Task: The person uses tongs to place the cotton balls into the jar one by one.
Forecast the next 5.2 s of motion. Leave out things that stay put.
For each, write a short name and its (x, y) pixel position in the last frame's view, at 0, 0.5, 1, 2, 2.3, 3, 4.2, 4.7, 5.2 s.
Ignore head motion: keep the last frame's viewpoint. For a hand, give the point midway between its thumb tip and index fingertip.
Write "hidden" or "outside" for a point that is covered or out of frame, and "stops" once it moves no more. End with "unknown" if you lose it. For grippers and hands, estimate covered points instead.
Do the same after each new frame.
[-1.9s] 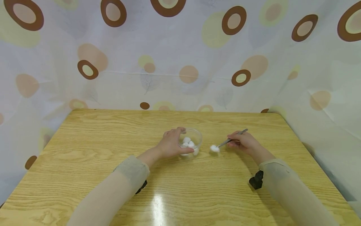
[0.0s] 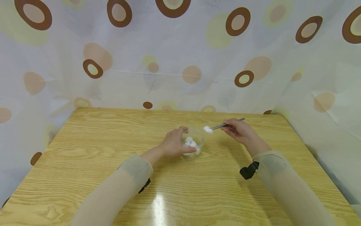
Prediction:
metal tweezers: (228, 124) (226, 124) (222, 125) (226, 124) (228, 127) (228, 131) (223, 140) (219, 145) (217, 147)
left hand: (196, 138) (198, 137) (199, 137) (199, 138) (199, 138) (199, 137) (188, 128) (185, 130) (186, 132)
right hand: (227, 121) (225, 121) (221, 122) (224, 120) (227, 121) (228, 124) (224, 134) (220, 139) (217, 141)

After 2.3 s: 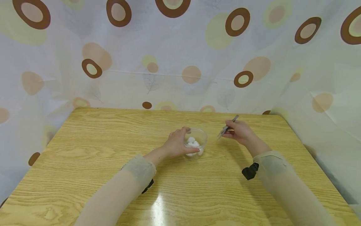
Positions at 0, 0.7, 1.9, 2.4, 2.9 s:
metal tweezers: (227, 127) (227, 131) (222, 140) (219, 145) (217, 148)
left hand: (199, 138) (199, 137) (188, 128) (185, 131) (185, 132)
right hand: (226, 121) (227, 125) (223, 134) (219, 139) (217, 141)

